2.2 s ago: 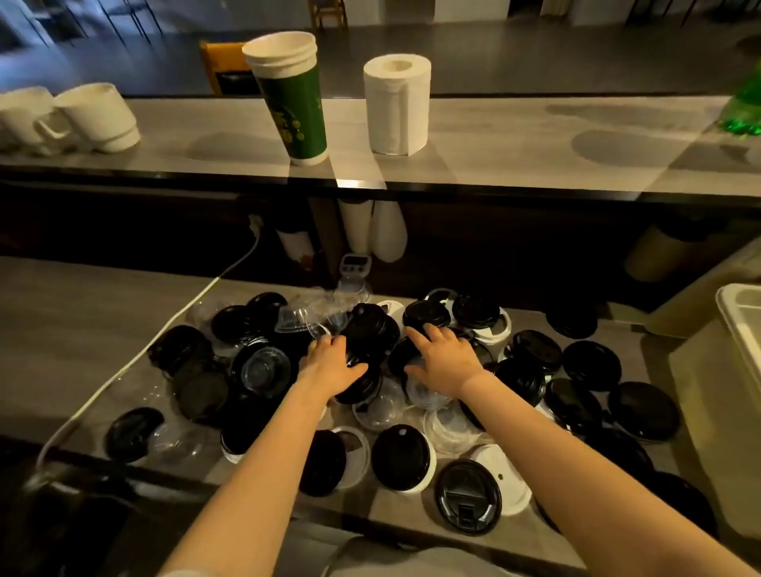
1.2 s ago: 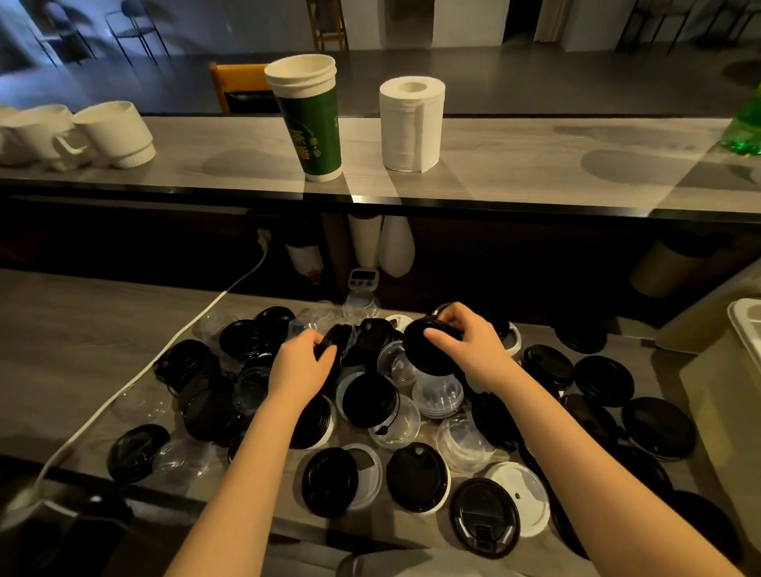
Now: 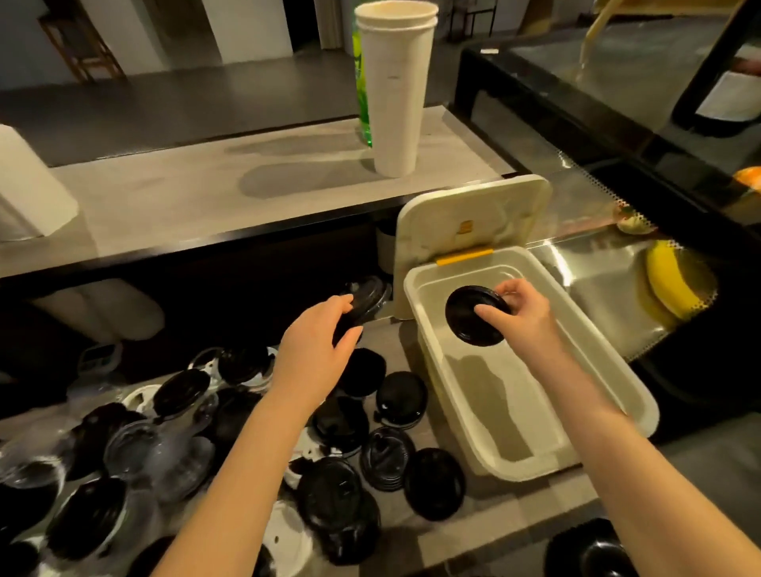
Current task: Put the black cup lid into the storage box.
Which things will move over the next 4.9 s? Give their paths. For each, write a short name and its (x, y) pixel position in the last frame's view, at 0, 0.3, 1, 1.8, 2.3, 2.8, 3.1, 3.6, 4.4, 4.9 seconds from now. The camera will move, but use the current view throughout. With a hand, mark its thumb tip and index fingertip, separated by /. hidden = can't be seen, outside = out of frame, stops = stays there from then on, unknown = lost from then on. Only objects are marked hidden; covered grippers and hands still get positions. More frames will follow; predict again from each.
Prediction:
black cup lid: (476, 315) (453, 337) (459, 354) stops
black cup lid with stopper loop: (363, 301) (396, 288) (420, 287) (513, 388) (504, 383) stops
black cup lid: hidden hidden hidden hidden hidden (275, 459) (275, 436) (261, 438) (241, 445) (224, 457)
black cup lid: (329, 494) (329, 494) (329, 494) (329, 494) (329, 494) (329, 494) (329, 494) (317, 446) (259, 433) (249, 441)
black cup lid: (350, 531) (350, 531) (350, 531) (350, 531) (350, 531) (350, 531) (350, 531) (350, 531) (339, 527) (288, 445)
left hand: (359, 323)/(352, 290) (392, 309)/(381, 275) (406, 334)/(409, 307) (450, 337)/(424, 289) (450, 335)/(424, 288) (317, 382)/(294, 343) (286, 462)/(263, 404) (273, 429)/(258, 400) (249, 432)/(235, 418) (243, 433)/(244, 416)
right hand: (476, 308)/(490, 295) (448, 327)/(453, 319) (446, 263)/(442, 263) (510, 377)/(494, 362) (500, 347)/(492, 345) (374, 350)/(360, 324) (340, 484)/(316, 439) (318, 487)/(314, 407) (337, 562)/(326, 486) (265, 489)/(292, 405)

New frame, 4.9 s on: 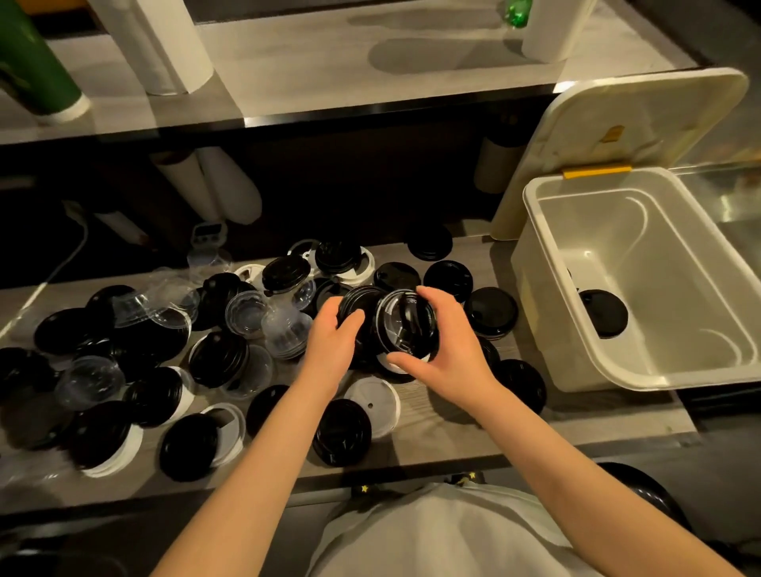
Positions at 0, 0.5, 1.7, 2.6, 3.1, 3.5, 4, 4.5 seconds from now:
black cup lid: (360, 319) (291, 361) (262, 393) (255, 362) (350, 300) (515, 224) (611, 220) (555, 269)
black cup lid: (405, 324) (298, 358) hidden hidden hidden hidden hidden hidden
black cup lid: (342, 432) (342, 432) (282, 386) (268, 357) (362, 300) (515, 230) (601, 222) (551, 271)
black cup lid: hidden (370, 322) (370, 322) (361, 319) (456, 281) (666, 224) (719, 216) (709, 217)
black cup lid with stopper loop: hidden hidden hidden (364, 318) (464, 276) (683, 218) (736, 209) (724, 211)
left hand: (368, 306)/(361, 295) (289, 356)/(287, 346) (273, 386)/(264, 373) (268, 371)/(243, 357) (358, 303)/(339, 279) (507, 235)/(492, 195) (613, 215)/(610, 185) (567, 258)/(568, 247)
right hand: (387, 355)/(413, 289) (347, 400)/(347, 356) (279, 421)/(283, 383) (360, 334)/(372, 305) (467, 280)/(485, 254) (686, 218)/(724, 191) (736, 210)/outside (716, 217)/(755, 188)

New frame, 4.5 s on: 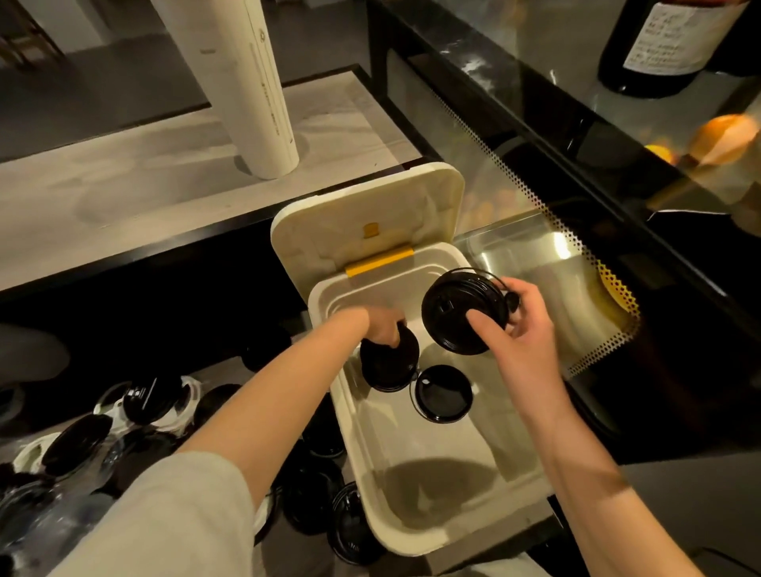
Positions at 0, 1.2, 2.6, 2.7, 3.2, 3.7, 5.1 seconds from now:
black cup lid: (389, 356) (379, 385) hidden hidden hidden hidden hidden
black cup lid: (389, 356) (379, 385) hidden hidden hidden hidden hidden
black cup lid: (464, 312) (416, 325) (374, 375) (373, 375) (372, 368) stops
black cup lid with stopper loop: (471, 306) (420, 321) (263, 339) (269, 339) (361, 345) (448, 403) (447, 422)
left hand: (392, 344)/(401, 325) (392, 304)/(399, 305) (247, 322)/(228, 354) (250, 323)/(235, 351) (337, 325)/(334, 329) (344, 366)/(325, 322) (343, 364)/(325, 319)
right hand: (467, 313)/(489, 279) (421, 303)/(421, 284) (381, 400)/(369, 352) (376, 398)/(369, 350) (368, 329)/(357, 303) (444, 387)/(422, 377) (456, 448)/(430, 394)

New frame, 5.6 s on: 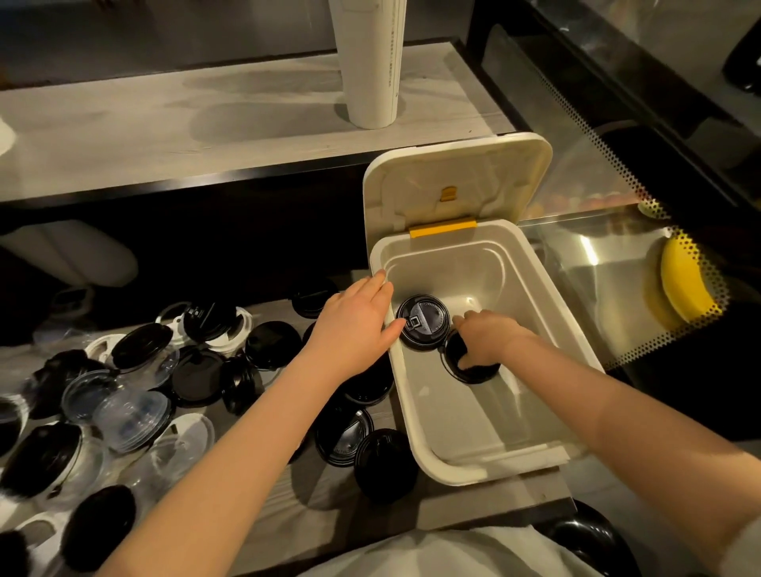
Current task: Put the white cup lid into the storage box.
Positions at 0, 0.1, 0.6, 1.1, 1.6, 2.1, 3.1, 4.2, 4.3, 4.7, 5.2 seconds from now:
white cup lid with open spout: (286, 433) (286, 433) (286, 433) (288, 428) (248, 395) (295, 316) (361, 277) (463, 397) (451, 408) (441, 397) (438, 408)
black cup lid: (344, 434) (344, 434) (344, 434) (337, 424) (329, 390) (407, 307) (417, 322) (423, 318) stops
left hand: (405, 315)/(393, 273) (400, 312)/(386, 268) (259, 381)/(253, 347) (288, 454)/(271, 404) (257, 426)/(232, 367) (314, 350)/(278, 267) (385, 300)/(334, 230) (421, 344)/(403, 291) (420, 343)/(403, 292) (417, 342)/(402, 292) (291, 350)/(277, 314)
right hand: (460, 362)/(461, 327) (448, 335)/(452, 309) (302, 375)/(301, 347) (324, 453)/(353, 399) (309, 422)/(339, 360) (380, 336)/(422, 270) (418, 338)/(415, 297) (465, 385)/(452, 367) (450, 397)/(433, 379) (435, 368)/(429, 368) (370, 306)/(368, 293)

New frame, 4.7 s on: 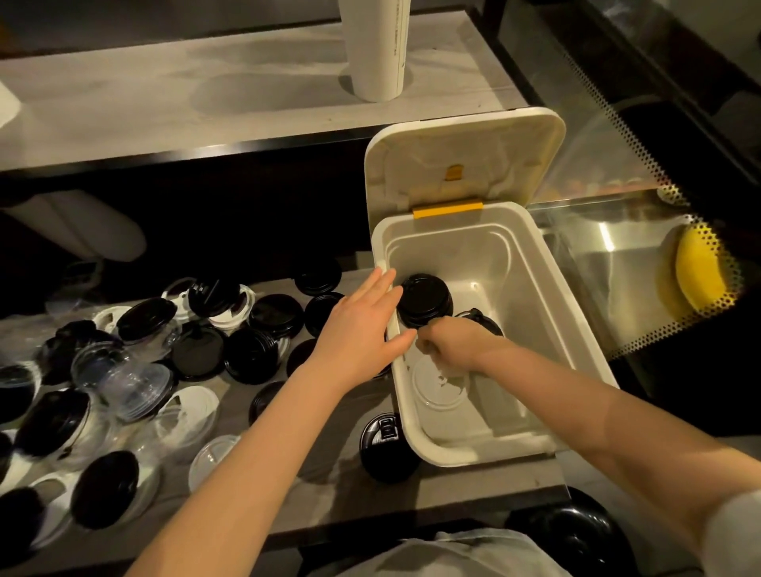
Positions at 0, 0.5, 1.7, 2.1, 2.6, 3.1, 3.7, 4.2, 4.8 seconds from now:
black cup lid: (389, 449) (389, 449) (363, 428) (279, 361) (202, 374) (100, 375) (104, 394) hidden hidden
black cup lid: (281, 413) (281, 413) (286, 410) (248, 360) (197, 377) (103, 380) (104, 396) hidden hidden
black cup lid: hidden hidden hidden (244, 413) (244, 413) (233, 403) (90, 403) (55, 425) (109, 401)
white cup lid: (215, 463) (215, 463) (215, 463) (215, 463) (215, 463) (215, 463) (215, 463) (215, 463) (218, 428)
left hand: (414, 324)/(402, 273) (288, 327)/(275, 292) (288, 417)/(269, 377) (236, 354)/(241, 353) (176, 385)/(174, 368) (85, 390)/(72, 374) (75, 410)/(80, 393) (63, 422)/(55, 408) (110, 398)/(113, 369)
right hand: (435, 352)/(428, 351) (366, 286)/(366, 273) (344, 431)/(344, 395) (275, 357)/(277, 321) (219, 369)/(214, 338) (221, 422)/(256, 370) (94, 437)/(112, 355) (142, 452)/(158, 383) (193, 461)/(230, 384)

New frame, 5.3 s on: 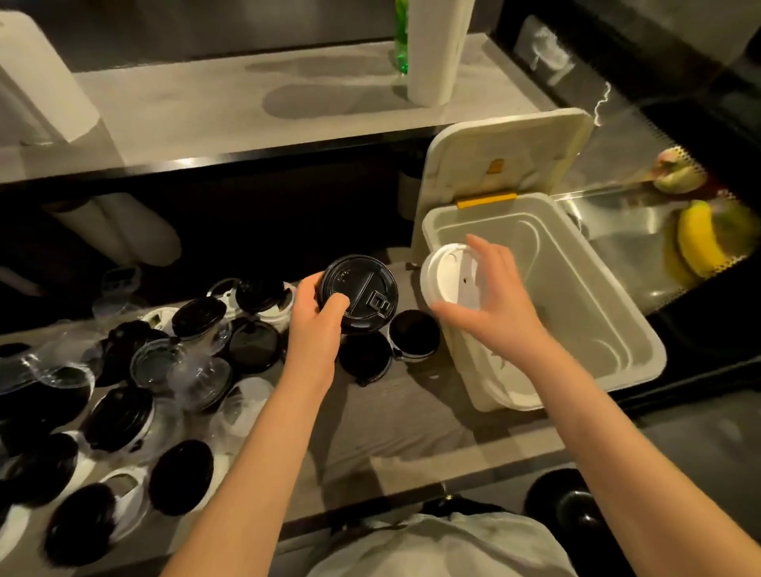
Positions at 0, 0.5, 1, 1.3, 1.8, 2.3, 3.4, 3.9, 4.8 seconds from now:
black cup lid: (358, 294) (436, 278) (443, 284) (474, 256) (476, 259) (467, 280) (472, 278) (472, 278) hidden
white cup lid: (453, 280) (491, 349) (485, 356) (495, 346) (495, 346) (495, 346) (495, 346) (495, 346) hidden
black cup lid: (305, 344) (305, 344) (305, 344) (305, 344) (305, 344) (305, 344) (305, 344) (309, 344) (331, 286)
black cup lid: (414, 334) (414, 334) (414, 334) (414, 334) (414, 334) (414, 334) (414, 334) (408, 331) (447, 256)
left hand: (345, 296)/(341, 269) (422, 283)/(415, 256) (430, 289)/(423, 264) (463, 261)/(451, 233) (466, 276)/(435, 237) (465, 283)/(433, 239) (328, 300)/(309, 271) (315, 370)/(303, 311) (344, 308)/(311, 249)
right hand: (430, 303)/(461, 234) (502, 371)/(478, 328) (489, 379)/(462, 336) (499, 228)/(486, 215) (482, 253)/(491, 247) (477, 263)/(481, 252) (395, 258)/(390, 238) (402, 354)/(400, 309) (416, 284)/(448, 218)

